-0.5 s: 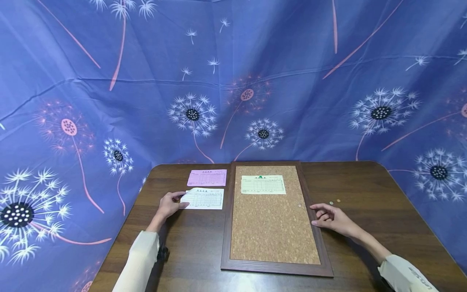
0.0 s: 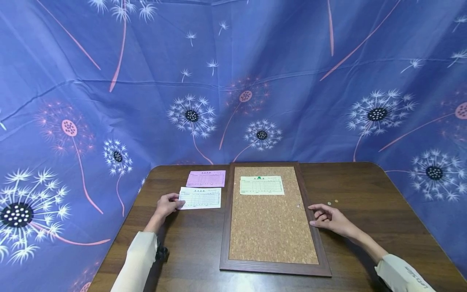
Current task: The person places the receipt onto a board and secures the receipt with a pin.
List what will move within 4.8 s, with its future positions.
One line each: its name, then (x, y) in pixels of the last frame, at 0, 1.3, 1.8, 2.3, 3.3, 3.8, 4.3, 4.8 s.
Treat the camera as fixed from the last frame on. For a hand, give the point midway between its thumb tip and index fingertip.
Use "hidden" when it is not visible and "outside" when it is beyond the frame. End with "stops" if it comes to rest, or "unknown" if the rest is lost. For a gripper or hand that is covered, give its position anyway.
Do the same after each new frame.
white paper receipt: (200, 198) (217, 196) (241, 201) (252, 204) (265, 205) stops
left hand: (185, 203) (199, 199) (221, 204) (232, 208) (245, 207) (246, 209) stops
right hand: (317, 217) (304, 210) (286, 207) (283, 203) (291, 203) stops

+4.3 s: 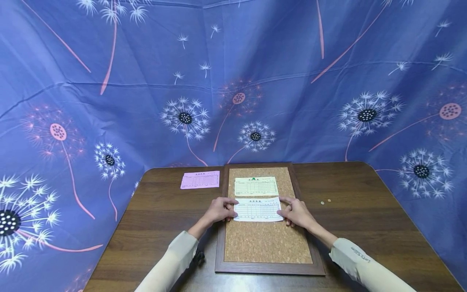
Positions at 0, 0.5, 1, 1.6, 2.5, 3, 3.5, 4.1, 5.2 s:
white push pin: (322, 203) (322, 203) hidden hidden (321, 203) (317, 205) (291, 210) (278, 218) (279, 217)
right hand: (283, 206) (285, 206) (300, 205) (326, 200) (329, 205) (323, 206) (297, 211) (283, 222) (284, 220)

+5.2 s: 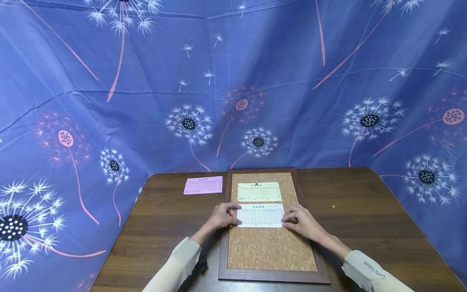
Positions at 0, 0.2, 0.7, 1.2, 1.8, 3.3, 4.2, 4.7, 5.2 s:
white push pin: (282, 223) (282, 223) (282, 224) (275, 216) (261, 204) (261, 205) (261, 205) hidden hidden
right hand: (288, 226) (288, 226) (286, 226) (280, 218) (267, 206) stops

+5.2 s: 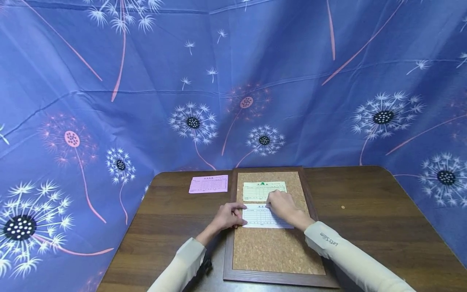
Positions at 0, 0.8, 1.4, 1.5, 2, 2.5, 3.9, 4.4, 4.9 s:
pink paper receipt: (209, 184) (209, 184) (209, 184) (209, 184) (209, 184) (209, 184) (211, 185) (209, 203) (206, 213)
left hand: (252, 218) (251, 218) (251, 218) (251, 218) (251, 219) (248, 215) (198, 187) (198, 208) (192, 215)
right hand: (273, 207) (273, 207) (274, 212) (275, 210) (300, 211) (321, 221) stops

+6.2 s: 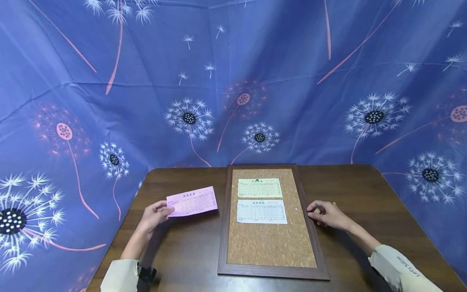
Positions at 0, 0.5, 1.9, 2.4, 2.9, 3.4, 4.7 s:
pink paper receipt: (192, 202) (211, 205) (252, 227) (260, 238) (262, 242) stops
left hand: (177, 209) (195, 209) (233, 228) (242, 238) (241, 240) (244, 246) (245, 246)
right hand: (314, 215) (297, 212) (279, 230) (287, 237) (288, 239) (289, 237) (342, 206)

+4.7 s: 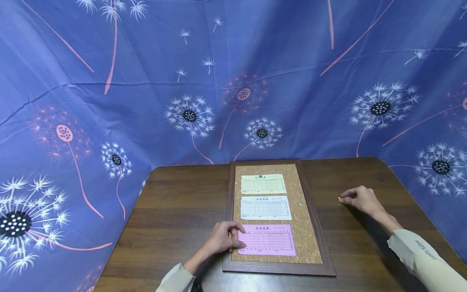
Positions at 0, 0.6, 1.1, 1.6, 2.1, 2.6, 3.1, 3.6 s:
right hand: (347, 201) (347, 200) (346, 201) (346, 203) (342, 204) (340, 203) stops

